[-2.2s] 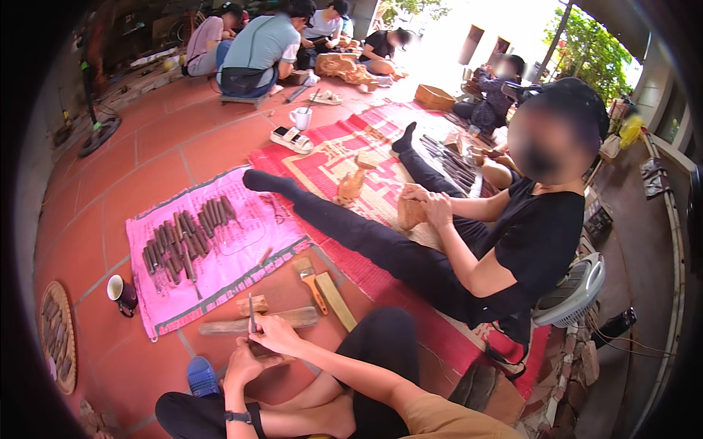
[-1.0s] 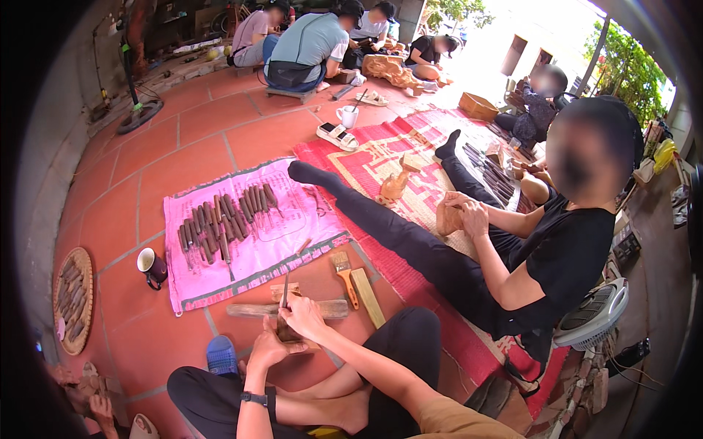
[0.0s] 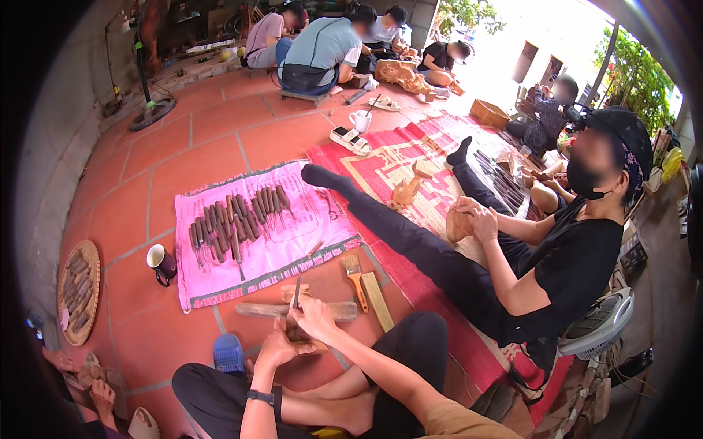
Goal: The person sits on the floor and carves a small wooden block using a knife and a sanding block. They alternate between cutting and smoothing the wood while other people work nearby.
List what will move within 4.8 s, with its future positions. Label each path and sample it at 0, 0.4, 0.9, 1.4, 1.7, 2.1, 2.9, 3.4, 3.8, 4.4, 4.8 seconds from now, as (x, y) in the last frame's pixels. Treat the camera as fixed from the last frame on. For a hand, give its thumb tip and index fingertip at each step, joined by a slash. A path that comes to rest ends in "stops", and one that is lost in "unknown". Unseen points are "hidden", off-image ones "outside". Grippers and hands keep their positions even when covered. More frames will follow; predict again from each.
metal carving knife: (297, 294) (290, 307) (303, 295) (293, 308) (299, 300) (296, 308) (311, 288) (307, 302) (317, 289) stops
right hand: (291, 313)/(293, 310) (289, 321)/(291, 317) (293, 313)/(296, 309) (294, 321)/(294, 318) (294, 320)/(295, 315) (295, 320)/(296, 315) (301, 310)/(302, 305) (302, 315)/(301, 311) (304, 310)/(305, 307) stops

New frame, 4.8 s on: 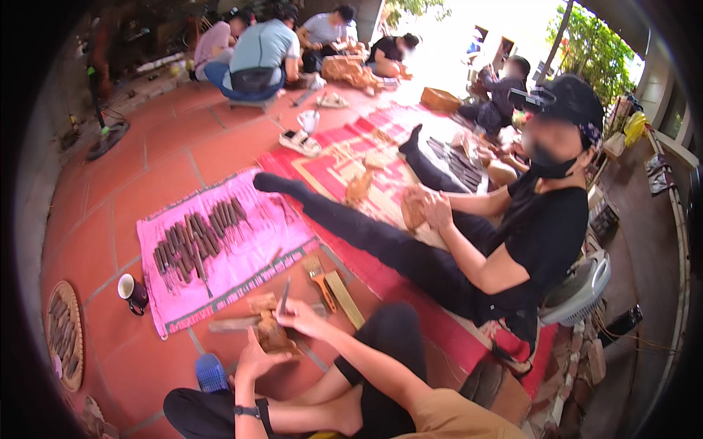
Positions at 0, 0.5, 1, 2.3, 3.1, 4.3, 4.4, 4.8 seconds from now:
metal carving knife: (285, 299) (282, 306) (289, 302) (286, 306) (285, 298) (265, 308) (269, 300) (264, 306)
right hand: (278, 319)/(278, 317) (281, 331)/(279, 323) (283, 323)/(281, 320) (281, 323)/(281, 322) (278, 321)/(277, 318) (267, 327)/(267, 322) stops

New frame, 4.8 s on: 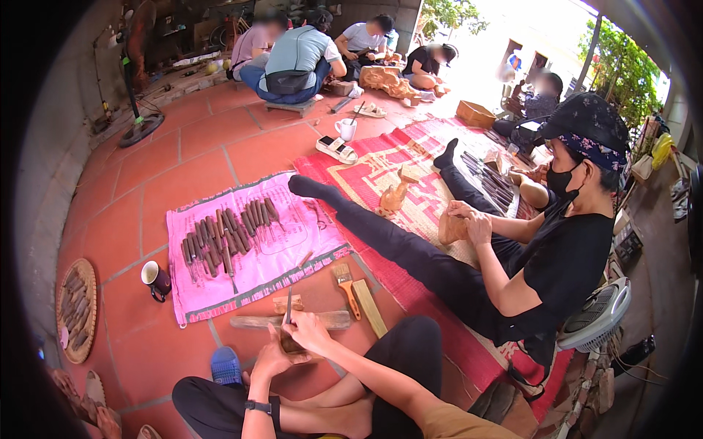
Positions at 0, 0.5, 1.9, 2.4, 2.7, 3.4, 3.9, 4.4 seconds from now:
metal carving knife: (289, 307) (285, 312) (287, 313) (297, 305) (295, 306) (306, 301) (298, 309) (307, 297)
right hand: (287, 326)/(288, 323) (285, 325)/(288, 322) (286, 326)/(288, 323) (291, 325)/(292, 322) (291, 326)/(292, 324) (299, 322)/(300, 318) (296, 327)/(297, 324) (297, 316)/(300, 312)

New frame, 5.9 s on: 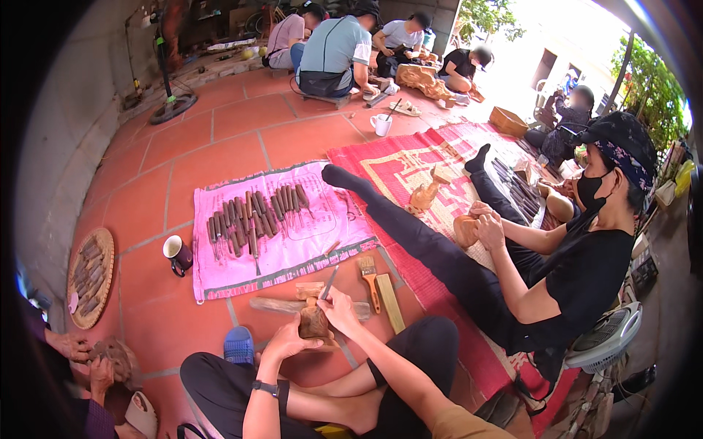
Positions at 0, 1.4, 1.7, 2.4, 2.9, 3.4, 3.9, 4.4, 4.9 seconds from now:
metal carving knife: (327, 286) (317, 300) (319, 298) (330, 292) (330, 297) (340, 291) stops
right hand: (318, 301)/(323, 298) (310, 318)/(313, 314) (313, 317)/(314, 313) (320, 313)/(320, 310) (320, 319)/(320, 315) (326, 309)/(328, 306) stops

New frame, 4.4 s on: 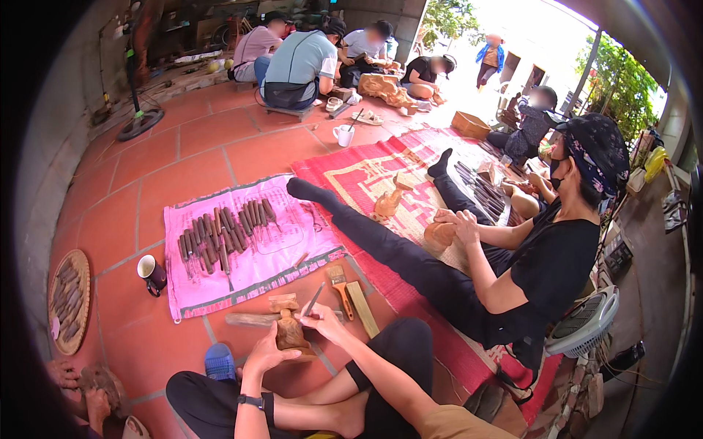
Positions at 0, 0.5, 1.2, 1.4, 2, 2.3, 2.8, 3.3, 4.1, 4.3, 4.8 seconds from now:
metal carving knife: (312, 301) (308, 303) (307, 307) (315, 299) (310, 299) (304, 300) (304, 300) (297, 303) (296, 294) (287, 307) (290, 295)
right hand: (300, 321)/(301, 319) (300, 321)/(300, 319) (300, 326)/(299, 323) (303, 317)/(303, 314) (298, 318)/(299, 315) (295, 320)/(296, 317) (291, 320)/(292, 316) (291, 322)/(291, 318) (287, 314)/(289, 309) (282, 326)/(282, 322) (284, 314)/(286, 310)

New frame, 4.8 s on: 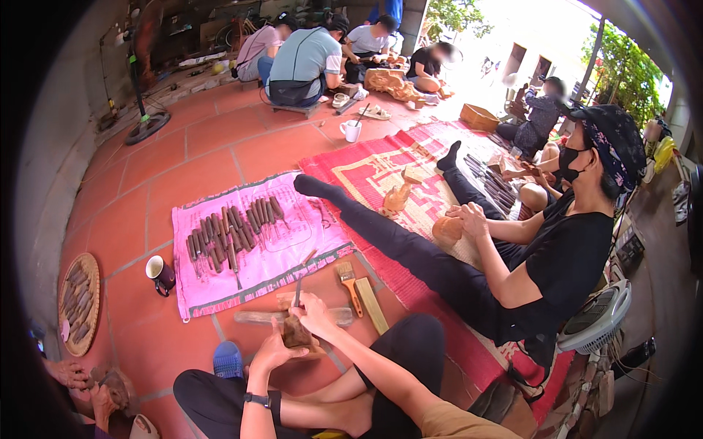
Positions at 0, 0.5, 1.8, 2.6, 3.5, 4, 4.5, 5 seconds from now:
metal carving knife: (298, 293) (279, 313) (283, 308) (293, 303) (292, 310) (297, 305) (302, 299) (406, 163)
right hand: (292, 312)/(294, 308) (283, 327)/(284, 322) (284, 322)/(286, 319) (291, 323)/(291, 319) (292, 327)/(292, 322) (293, 326)/(294, 323) (295, 318)/(296, 316) (401, 167)/(393, 177)

